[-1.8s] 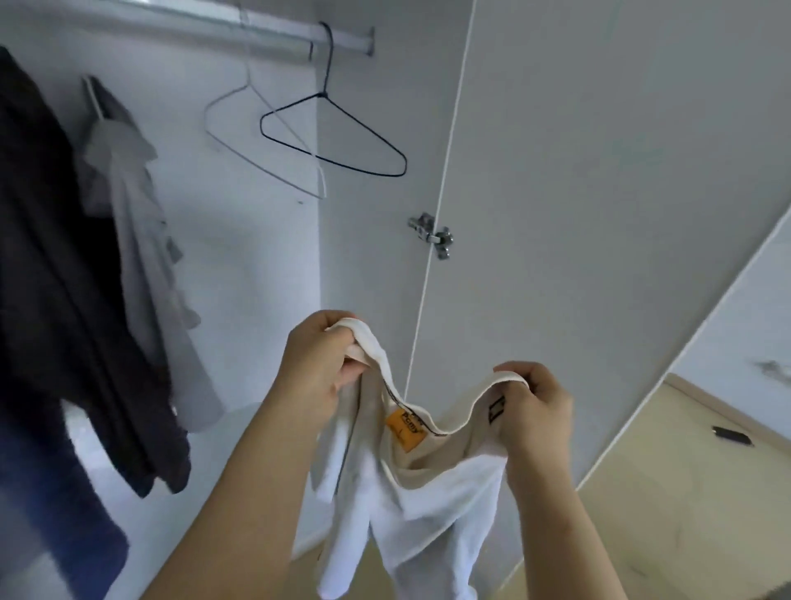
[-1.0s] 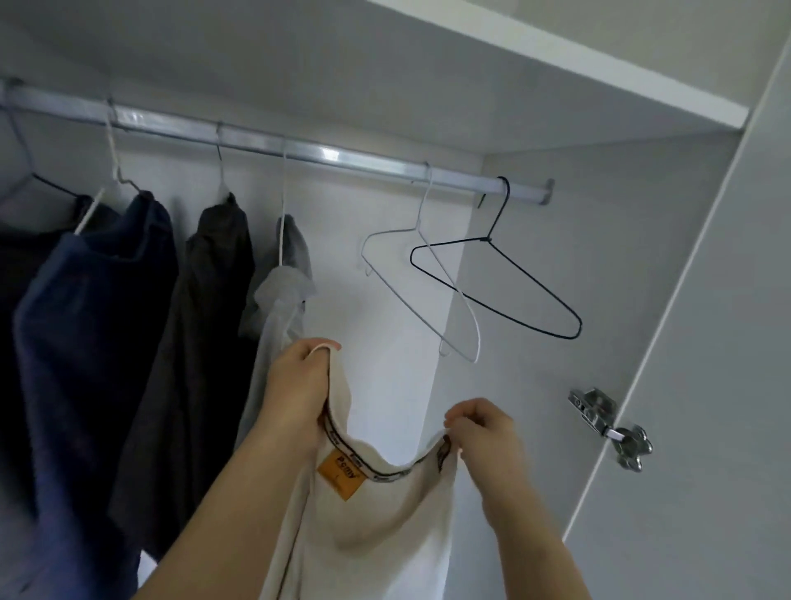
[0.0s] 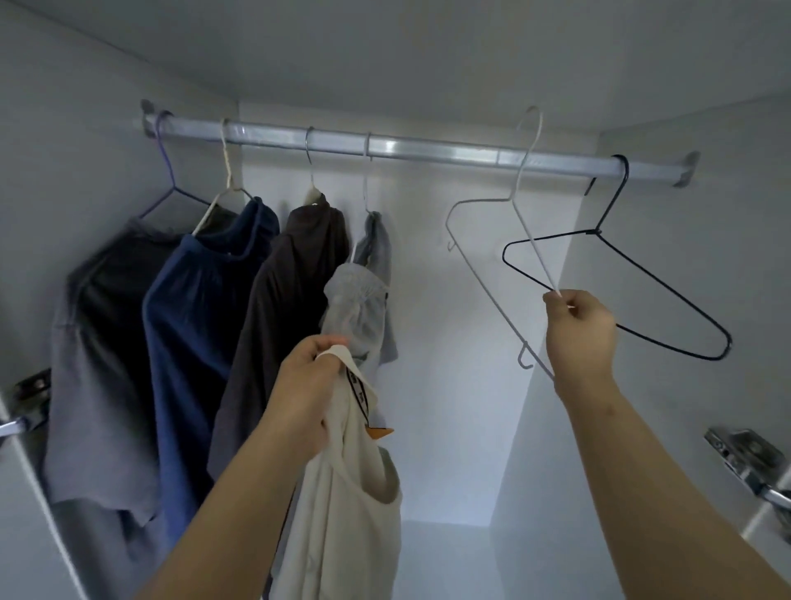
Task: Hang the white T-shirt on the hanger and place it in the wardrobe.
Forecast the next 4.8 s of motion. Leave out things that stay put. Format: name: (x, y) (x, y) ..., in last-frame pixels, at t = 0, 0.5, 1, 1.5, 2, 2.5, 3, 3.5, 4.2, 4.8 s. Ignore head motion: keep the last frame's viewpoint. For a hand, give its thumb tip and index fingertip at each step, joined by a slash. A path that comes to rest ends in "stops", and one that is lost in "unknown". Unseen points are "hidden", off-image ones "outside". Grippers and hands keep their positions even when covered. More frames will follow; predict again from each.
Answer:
white T-shirt: (346, 501) outside outside outside (311, 599) (290, 583) (346, 566) (347, 573) (365, 535) (314, 499)
white wire hanger: (509, 254) (481, 423) (446, 502) (474, 537) (490, 566) (441, 563) (469, 522) (489, 517) (483, 433) (408, 342)
left hand: (340, 348)/(350, 335) (366, 441)/(378, 432) (401, 447)/(420, 433) (411, 472)/(419, 447) (311, 448)/(316, 455) (369, 464)/(371, 465) (371, 429)/(374, 432) (435, 489)/(431, 465) (404, 401)/(397, 409) (321, 327)/(326, 338)
right hand: (552, 292)/(542, 304) (588, 513)/(590, 567) (561, 577)/outside (479, 491)/(493, 536) (539, 533)/(571, 584) (458, 520)/(492, 574) (508, 481)/(527, 542) (485, 456)/(489, 524) (427, 439)/(435, 441) (435, 537)/(432, 509)

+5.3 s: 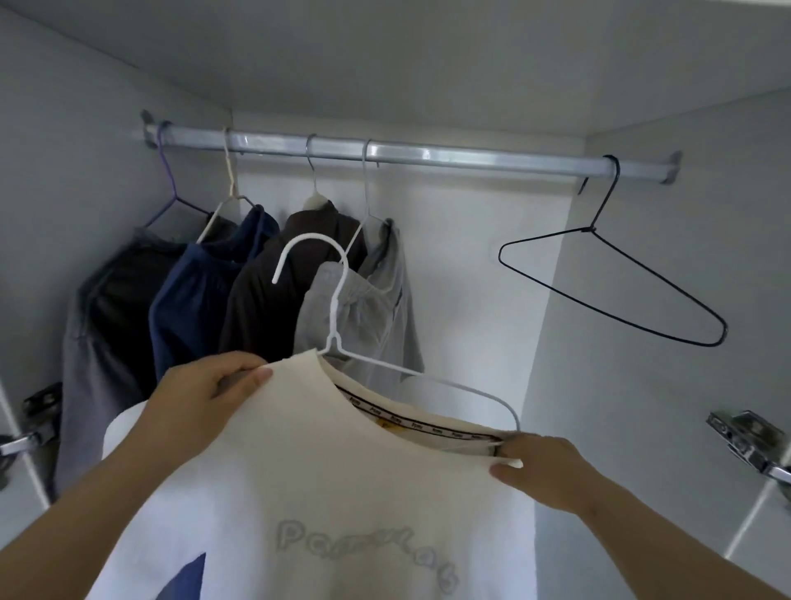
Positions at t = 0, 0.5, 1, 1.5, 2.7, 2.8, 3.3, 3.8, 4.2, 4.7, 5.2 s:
white T-shirt: (321, 501) (319, 503) (355, 533) (376, 566) (367, 558) (366, 561) (374, 568) (395, 590) (422, 590) (514, 576) (579, 496)
white wire hanger: (346, 377) (367, 398) (400, 410) (404, 418) (385, 391) (388, 393) (396, 387) (417, 394) (458, 397) (566, 414) (541, 345)
left hand: (272, 370)/(294, 371) (286, 396)/(290, 403) (305, 416)/(313, 419) (352, 418)/(329, 445) (322, 386)/(317, 392) (325, 390)/(319, 396) (337, 384)/(329, 387) (360, 391)/(350, 393) (377, 403)/(356, 411) (487, 393)/(481, 398) (472, 334)/(477, 345)
right hand: (490, 453)/(487, 450) (456, 438)/(446, 452) (438, 423)/(458, 431) (438, 426)/(459, 434) (497, 404)/(512, 414) (513, 402)/(519, 409) (476, 373)/(487, 421) (502, 368)/(521, 434) (545, 381)/(559, 428) (581, 377)/(604, 420) (555, 350)/(557, 348)

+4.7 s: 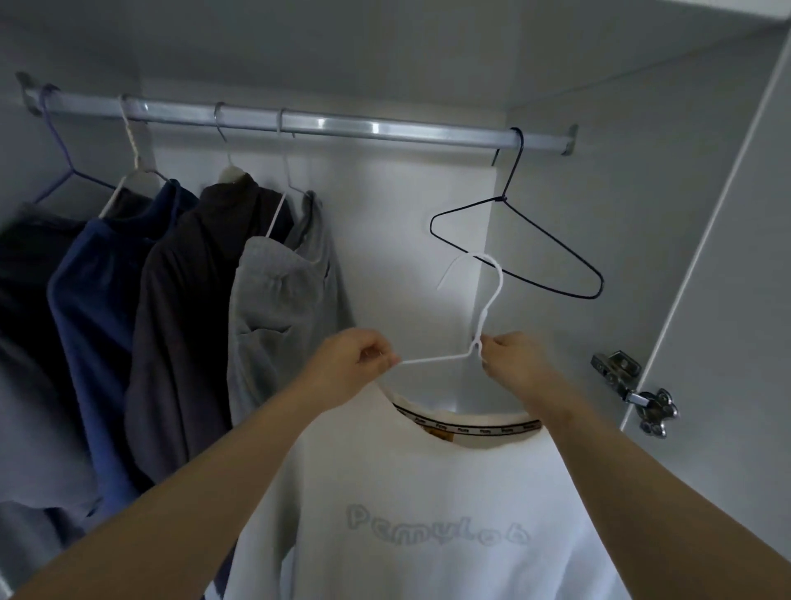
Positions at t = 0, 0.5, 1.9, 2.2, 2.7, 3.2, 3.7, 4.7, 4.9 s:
white T-shirt: (426, 507) (482, 434) (345, 320) (337, 342) (337, 342) (337, 342) hidden hidden hidden
white wire hanger: (470, 365) (451, 305) (347, 200) (343, 206) (343, 206) hidden hidden hidden hidden
left hand: (396, 350)/(390, 355) (386, 299)/(389, 308) (286, 211)/(298, 212) (289, 214)/(303, 212) (438, 296)/(455, 289) (619, 530)/(637, 539) outside unknown
right hand: (478, 330)/(491, 365) (457, 309)/(457, 305) (340, 199)/(331, 189) (347, 202)/(343, 203) (463, 302)/(459, 302) (642, 573)/(634, 571) outside unknown

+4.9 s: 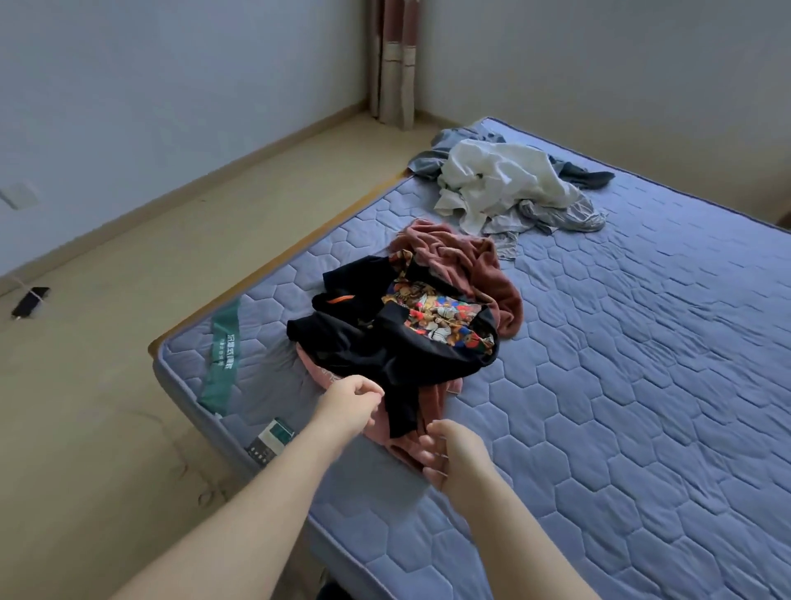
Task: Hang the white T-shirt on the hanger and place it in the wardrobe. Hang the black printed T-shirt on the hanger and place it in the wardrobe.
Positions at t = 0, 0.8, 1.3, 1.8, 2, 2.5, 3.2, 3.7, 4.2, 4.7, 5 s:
black printed T-shirt: (395, 332) (395, 332) (395, 332) (395, 332) (395, 332) (392, 332) (399, 335) (422, 351) (438, 421) (482, 404) (468, 353)
pink garment with white lettering: (389, 414) (389, 414) (382, 415) (384, 388) (382, 373) (386, 377) (392, 362) (374, 417) stops
left hand: (374, 393)/(386, 396) (364, 414)/(374, 413) (364, 408)/(356, 415) (382, 395)/(372, 398) (374, 387)/(368, 390) (384, 355)/(385, 351) (388, 379)/(377, 377) (445, 410)/(435, 407) (456, 447)/(479, 426) (466, 307)/(470, 307) (452, 164)/(480, 139)
right hand: (429, 435)/(427, 432) (423, 448)/(424, 441) (407, 450)/(423, 448) (430, 431)/(432, 426) (435, 409)/(435, 403) (439, 393)/(437, 392) (427, 396)/(426, 395) (443, 387)/(439, 390) (492, 472)/(479, 460) (505, 368)/(530, 322) (587, 303)/(590, 288)

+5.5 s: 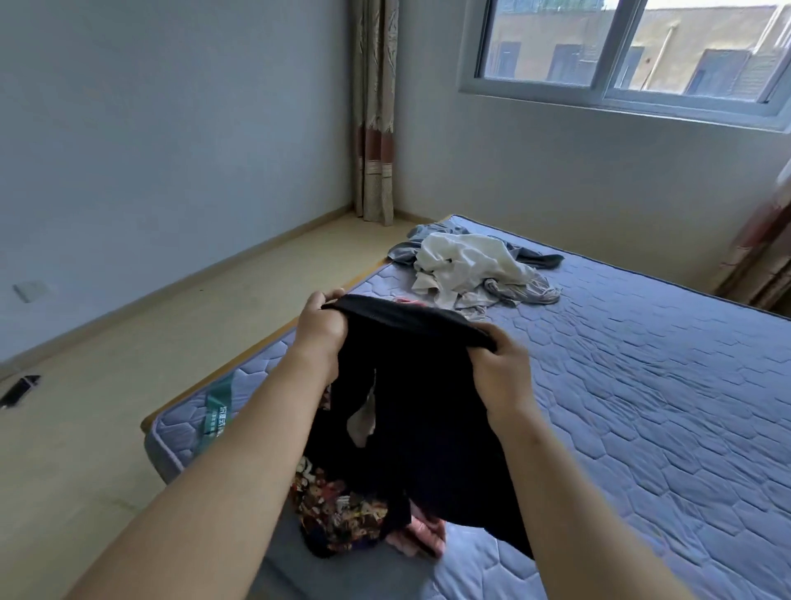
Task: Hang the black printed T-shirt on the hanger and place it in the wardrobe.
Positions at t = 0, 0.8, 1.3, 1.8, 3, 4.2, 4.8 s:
black printed T-shirt: (414, 427) (369, 462) (367, 439) (367, 420) (398, 458) (510, 454) outside
left hand: (338, 308)/(354, 292) (350, 417)/(350, 409) (328, 430)/(286, 435) (342, 415)/(357, 407) (342, 488)/(326, 475) (504, 290)/(519, 349) (133, 569)/(128, 594)
right hand: (464, 343)/(451, 324) (454, 447)/(461, 430) (375, 483)/(379, 476) (329, 471)/(357, 433) (412, 474)/(428, 465) (546, 320)/(552, 347) outside

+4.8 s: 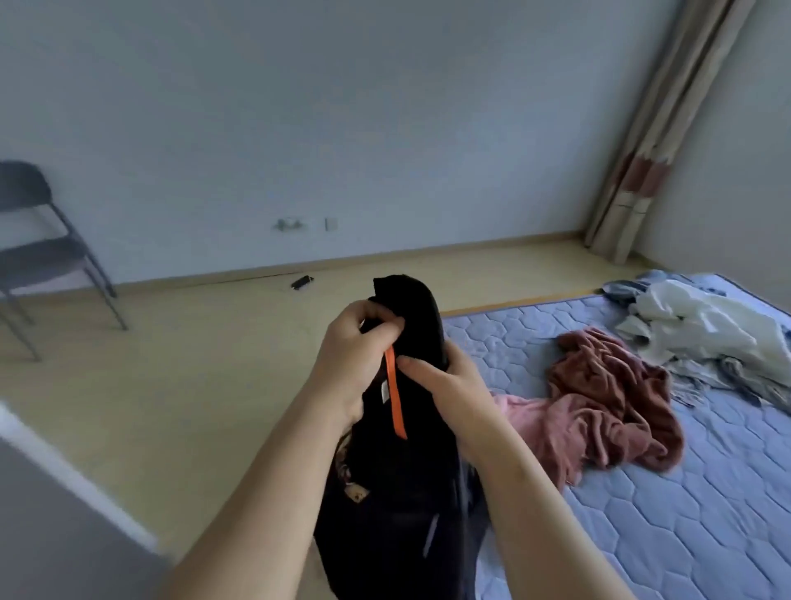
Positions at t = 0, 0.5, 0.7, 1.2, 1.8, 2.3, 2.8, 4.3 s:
black printed T-shirt: (402, 458) (57, 590) outside hidden hidden hidden outside hidden
left hand: (401, 318)/(400, 321) (22, 389)/(15, 396) outside unknown
right hand: (396, 358)/(395, 344) (74, 426)/(63, 453) outside unknown

